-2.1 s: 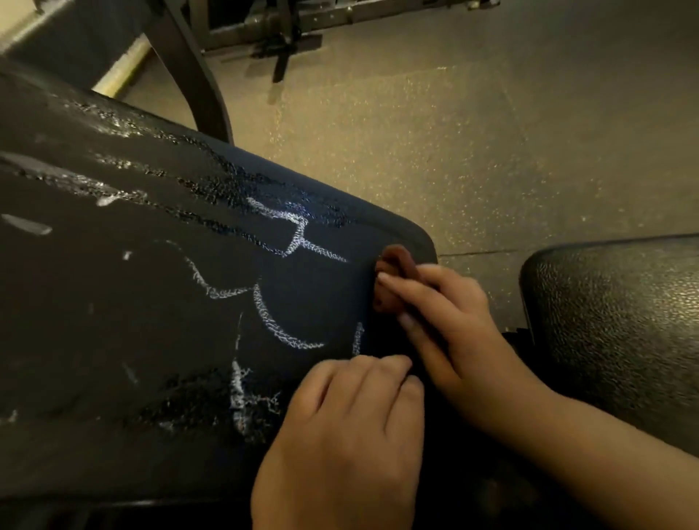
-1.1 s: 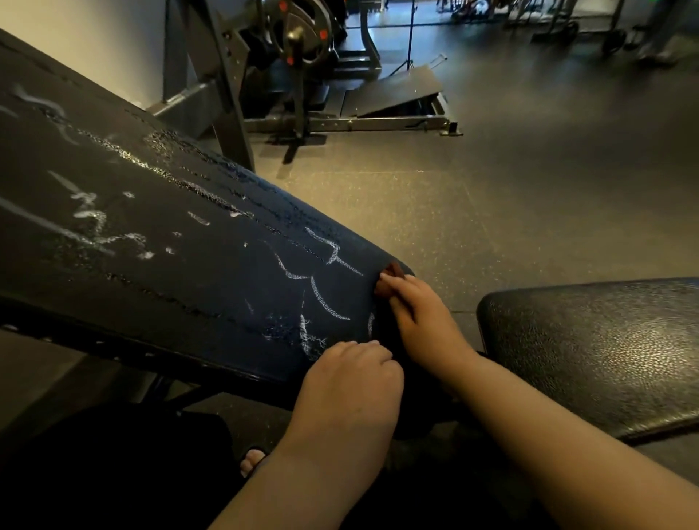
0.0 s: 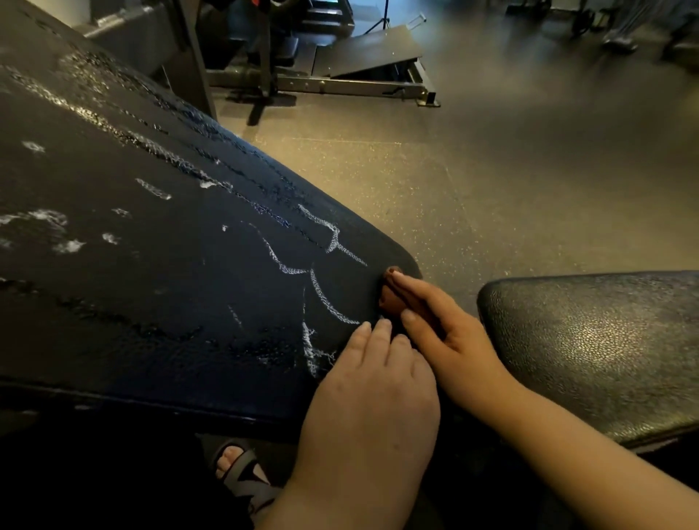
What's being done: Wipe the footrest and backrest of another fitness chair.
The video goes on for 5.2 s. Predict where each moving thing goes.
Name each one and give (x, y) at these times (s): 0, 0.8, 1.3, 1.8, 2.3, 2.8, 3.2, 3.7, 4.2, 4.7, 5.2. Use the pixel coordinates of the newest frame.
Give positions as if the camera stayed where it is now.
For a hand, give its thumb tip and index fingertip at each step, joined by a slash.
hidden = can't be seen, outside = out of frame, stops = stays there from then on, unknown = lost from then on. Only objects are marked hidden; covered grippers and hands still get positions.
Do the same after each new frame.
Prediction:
reddish-brown cloth: (395, 293) (393, 269) (400, 276) (399, 284) (382, 317) (387, 339) (387, 341) (391, 323) (400, 300) (377, 318) (372, 342)
left hand: (407, 380)/(395, 361) (403, 381)/(394, 383) (416, 390)/(404, 380) (409, 389)/(398, 376) (380, 418)/(388, 398) (377, 413)/(389, 402) (379, 412)/(390, 397) (381, 418)/(390, 402) (383, 418)/(392, 402) (352, 406)/(369, 379) (344, 395)/(359, 378)
right hand: (405, 317)/(391, 277) (405, 290)/(396, 254) (408, 299)/(397, 262) (407, 309)/(395, 275) (395, 340)/(381, 298) (392, 356)/(383, 322) (392, 358)/(382, 324) (400, 344)/(391, 301) (404, 321)/(397, 279) (383, 352)/(375, 301) (387, 388)/(367, 334)

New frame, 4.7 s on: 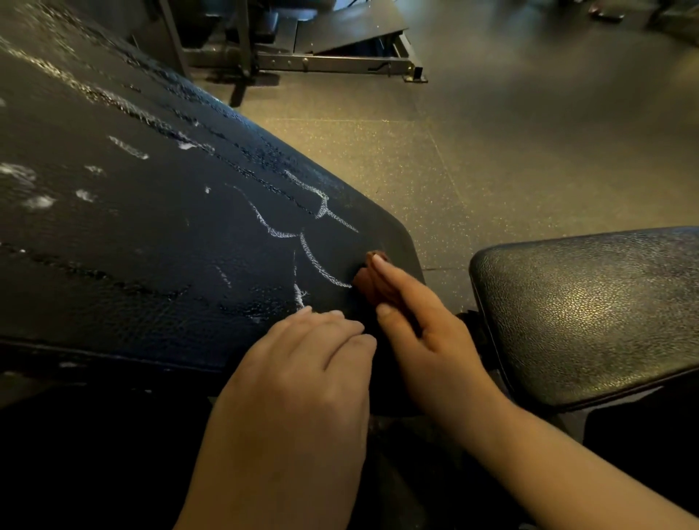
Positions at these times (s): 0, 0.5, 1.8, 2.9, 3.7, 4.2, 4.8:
reddish-brown cloth: (371, 280) (367, 303) (367, 271) (380, 300) (381, 305) (375, 271) (389, 230)
left hand: (350, 359)/(365, 336) (341, 349)/(355, 336) (359, 349)/(367, 336) (356, 359)/(367, 346) (359, 361)/(368, 347) (360, 355)/(367, 344) (320, 352)/(341, 330)
right hand: (378, 313)/(369, 263) (384, 347)/(361, 294) (379, 301)/(363, 255) (379, 321)/(368, 283) (384, 328)/(371, 290) (391, 295)/(375, 256) (395, 246)/(385, 216)

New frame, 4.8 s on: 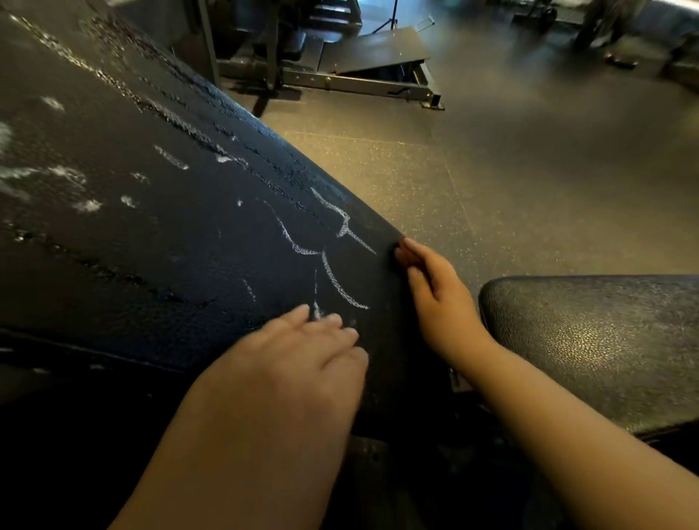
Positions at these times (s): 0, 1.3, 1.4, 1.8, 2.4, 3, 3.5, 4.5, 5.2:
reddish-brown cloth: (405, 255) (349, 281) (323, 299) (317, 300) (345, 281) (299, 309) (343, 267) (397, 267) (329, 266)
left hand: (337, 376)/(357, 354) (282, 346)/(301, 323) (279, 347)/(301, 322) (274, 342)/(297, 316) (273, 345)/(292, 314) (247, 319)/(275, 296) (318, 271)/(349, 217) (285, 306)/(299, 277) (272, 313)/(292, 286)
right hand: (410, 271)/(402, 241) (352, 320)/(343, 263) (335, 357)/(316, 292) (334, 363)/(309, 307) (356, 312)/(345, 267) (322, 353)/(299, 291) (363, 300)/(349, 254) (392, 288)/(388, 253) (342, 295)/(324, 246)

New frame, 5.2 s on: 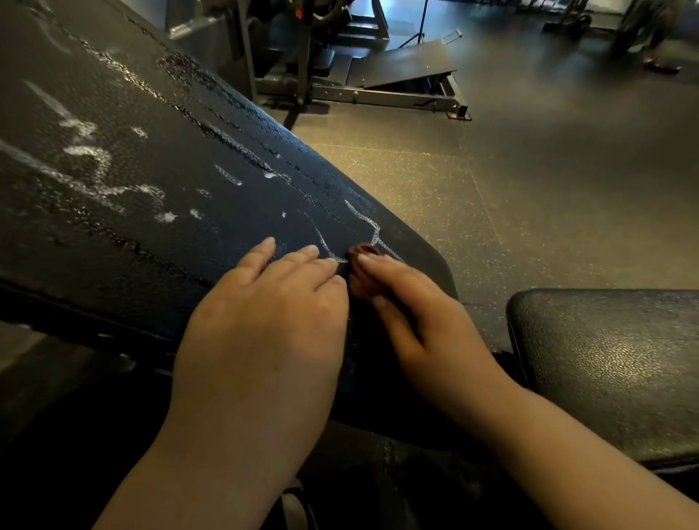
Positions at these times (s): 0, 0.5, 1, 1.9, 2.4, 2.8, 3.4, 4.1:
reddish-brown cloth: (364, 273) (362, 274) (369, 292) (358, 293) (356, 305) (338, 276) (335, 223) (336, 244)
left hand: (313, 314)/(329, 291) (319, 319)/(334, 289) (314, 323)/(330, 294) (312, 308)/(322, 276) (310, 313)/(327, 277) (310, 324)/(324, 311) (289, 291)/(313, 266) (292, 271)/(303, 253)
right hand: (375, 301)/(359, 254) (376, 303)/(359, 257) (381, 330)/(365, 279) (367, 341)/(351, 280) (374, 344)/(356, 286) (353, 308)/(332, 254) (340, 252)/(329, 197) (353, 277)/(334, 226)

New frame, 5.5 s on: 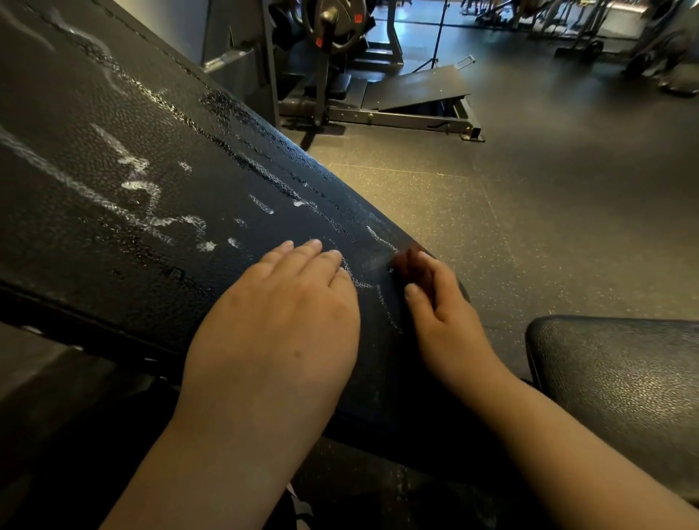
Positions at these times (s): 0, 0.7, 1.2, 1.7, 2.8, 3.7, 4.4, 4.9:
reddish-brown cloth: (410, 269) (395, 298) (426, 310) (417, 283) (366, 261) (361, 261) (356, 251) (359, 281)
left hand: (323, 300)/(329, 279) (315, 307)/(327, 277) (319, 304)/(327, 287) (322, 309)/(330, 300) (324, 327)/(342, 293) (322, 322)/(329, 291) (341, 316)/(337, 270) (347, 306)/(319, 270)
right hand: (408, 281)/(411, 240) (416, 335)/(399, 285) (446, 341)/(412, 304) (415, 295)/(413, 256) (372, 289)/(350, 247) (370, 286)/(357, 253) (356, 284)/(344, 242) (377, 261)/(339, 238)

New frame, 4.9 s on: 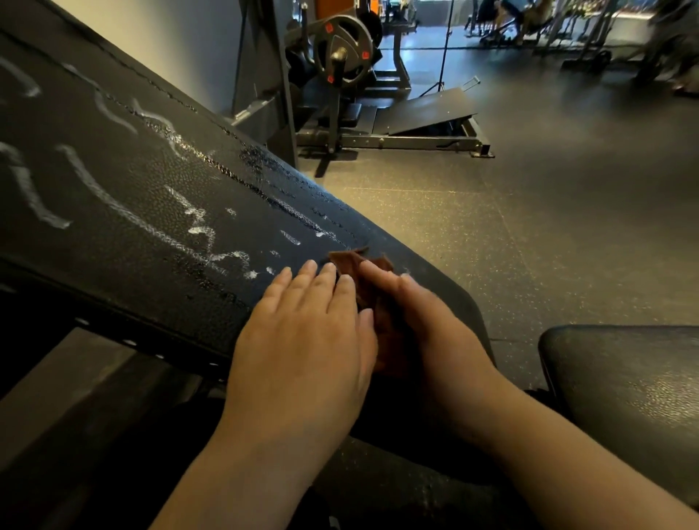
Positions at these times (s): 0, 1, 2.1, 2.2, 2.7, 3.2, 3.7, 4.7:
reddish-brown cloth: (374, 297) (389, 300) (417, 300) (402, 283) (392, 245) (399, 236) (439, 275) (413, 249)
left hand: (364, 319)/(340, 289) (377, 356)/(384, 296) (414, 326)/(419, 274) (388, 294)/(399, 244) (385, 255)/(389, 214) (403, 259)/(398, 220) (427, 292)/(433, 257) (403, 257)/(408, 228)
right hand: (387, 281)/(355, 262) (426, 330)/(427, 282) (433, 328)/(426, 285) (432, 325)/(426, 282) (432, 316)/(430, 277) (434, 316)/(434, 274) (440, 310)/(441, 271) (445, 315)/(442, 275)

